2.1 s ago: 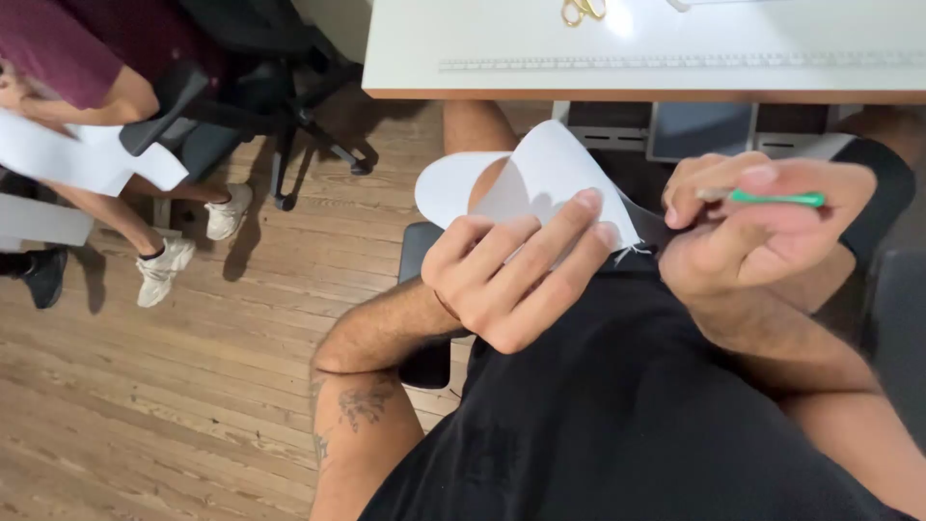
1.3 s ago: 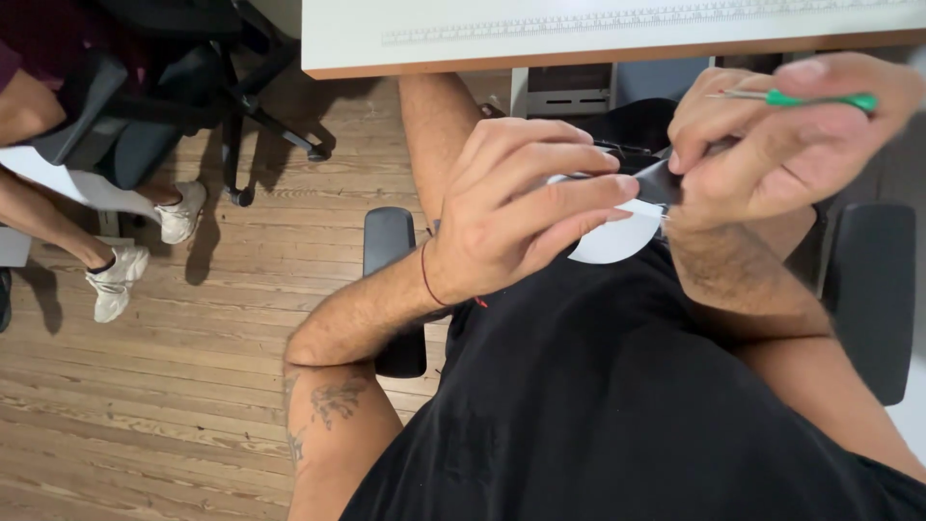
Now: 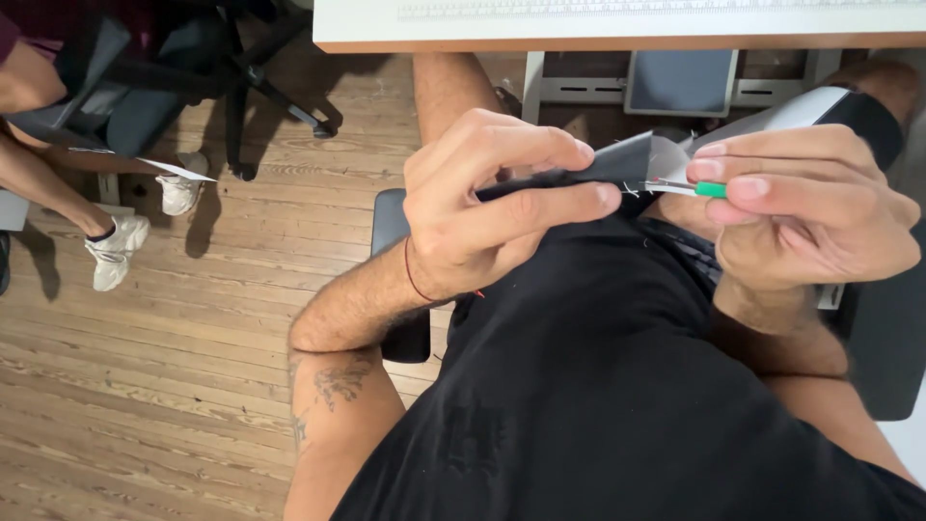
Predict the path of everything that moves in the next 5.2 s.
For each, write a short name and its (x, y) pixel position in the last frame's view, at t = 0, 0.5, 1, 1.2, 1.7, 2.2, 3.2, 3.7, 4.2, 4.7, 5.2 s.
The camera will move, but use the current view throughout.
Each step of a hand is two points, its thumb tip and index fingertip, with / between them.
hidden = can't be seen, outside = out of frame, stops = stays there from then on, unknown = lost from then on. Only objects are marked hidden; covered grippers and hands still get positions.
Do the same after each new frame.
green-handled seam ripper: (708, 190) (714, 184) (725, 177) (727, 187) (740, 177) (697, 236) (686, 234) (695, 236) (689, 240) (684, 236) (678, 221)
black and white stitched fabric piece: (619, 168) (617, 184) (615, 190) (616, 182) (633, 186) (623, 199) stops
left hand: (559, 175)/(611, 193) (540, 154)/(605, 189) (589, 179)/(610, 186) (546, 176)/(603, 215) (600, 177)/(627, 184) (598, 203)/(613, 212) (594, 200)/(616, 208) (599, 204)/(620, 206) stops
right hand: (701, 184)/(733, 180) (714, 179)/(727, 179) (727, 174)/(746, 167) (728, 196)/(733, 190) (715, 163)/(748, 164) (684, 251)/(712, 234) (676, 237)/(704, 235) (692, 242)/(714, 238) (674, 247)/(708, 245) (668, 247)/(694, 241) (680, 218)/(699, 221)

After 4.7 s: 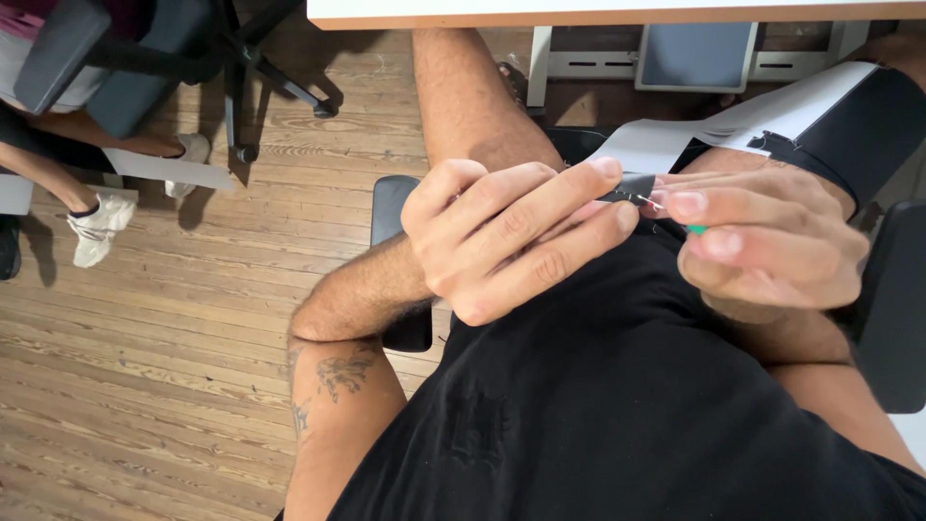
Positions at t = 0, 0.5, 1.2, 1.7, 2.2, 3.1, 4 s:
green-handled seam ripper: (694, 229) (689, 212) (679, 207) (665, 205) (683, 197) (677, 212) (652, 191)
right hand: (677, 241)/(706, 235) (691, 209)/(712, 212) (684, 190)/(685, 203) (647, 208)/(681, 197) (669, 185)/(696, 186) (677, 194)/(683, 213) (636, 197)/(667, 193)

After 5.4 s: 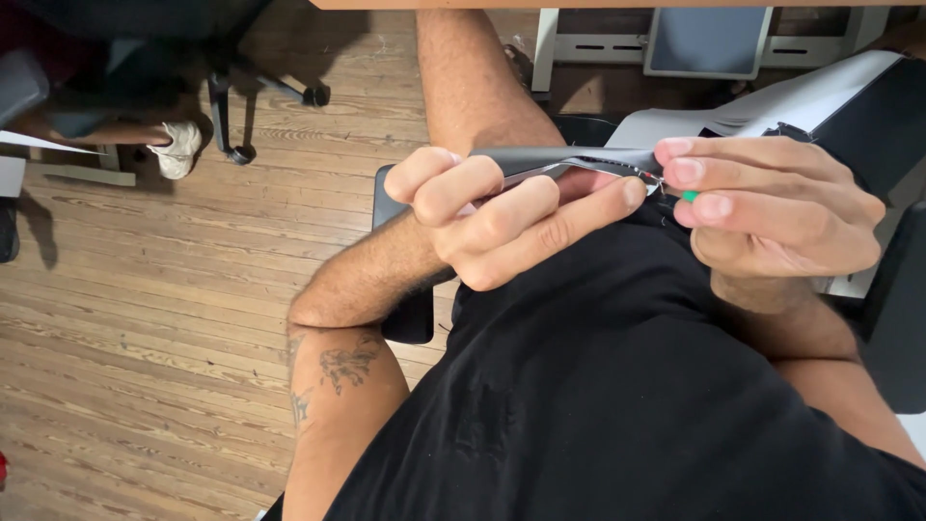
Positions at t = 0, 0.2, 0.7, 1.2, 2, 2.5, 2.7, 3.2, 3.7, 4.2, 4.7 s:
green-handled seam ripper: (689, 195) (690, 193) (675, 197) (669, 190) (706, 219) (697, 215) (698, 219) (677, 210) (673, 200) (694, 212) (695, 219)
black and white stitched fabric piece: (596, 161) (592, 161) (579, 161) (577, 159) (603, 170) (605, 169) (604, 170) (603, 170) (602, 168) (604, 171) (607, 176)
left hand: (590, 172)/(629, 186) (592, 177)/(632, 193) (594, 187)/(632, 201) (597, 175)/(633, 194) (609, 188)/(637, 206) (607, 193)/(636, 211) (607, 193)/(636, 211) (607, 188)/(637, 212) (613, 194)/(640, 210) (608, 189)/(637, 213) (614, 198)/(641, 220)
right hand: (677, 181)/(699, 199) (690, 160)/(702, 194) (663, 194)/(681, 193) (645, 199)/(682, 183) (698, 226)/(728, 217) (684, 229)/(714, 213) (686, 230)/(712, 220) (668, 210)/(687, 213) (661, 197)/(683, 198) (680, 209)/(705, 211) (689, 223)/(712, 219)

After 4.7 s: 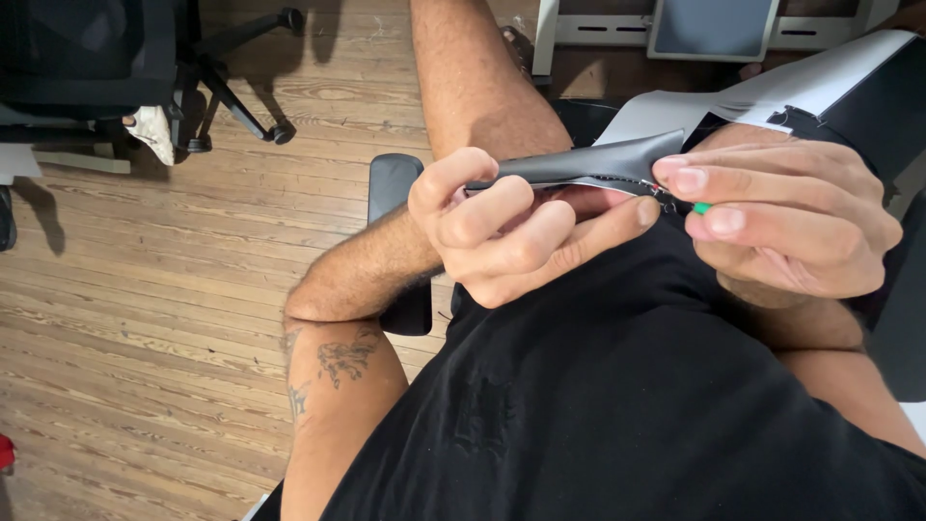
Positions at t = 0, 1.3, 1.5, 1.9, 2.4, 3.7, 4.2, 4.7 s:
green-handled seam ripper: (700, 208) (662, 193) (655, 192) (672, 151) (644, 163) (649, 140) (650, 145) (706, 122)
black and white stitched fabric piece: (608, 164) (600, 164) (599, 161) (592, 137) (610, 130) (613, 108) (612, 119) (621, 133)
left hand: (615, 187)/(643, 210) (606, 180)/(639, 207) (609, 185)/(639, 210) (635, 154)/(560, 78) (588, 156)/(587, 134) (562, 163)/(581, 159) (574, 172)/(586, 172) (564, 161)/(561, 161)
right hand: (694, 213)/(718, 208) (650, 181)/(674, 192) (649, 172)/(671, 193) (686, 110)/(680, 152) (616, 159)/(650, 170) (634, 128)/(654, 122) (635, 132)/(652, 123) (678, 119)/(701, 110)

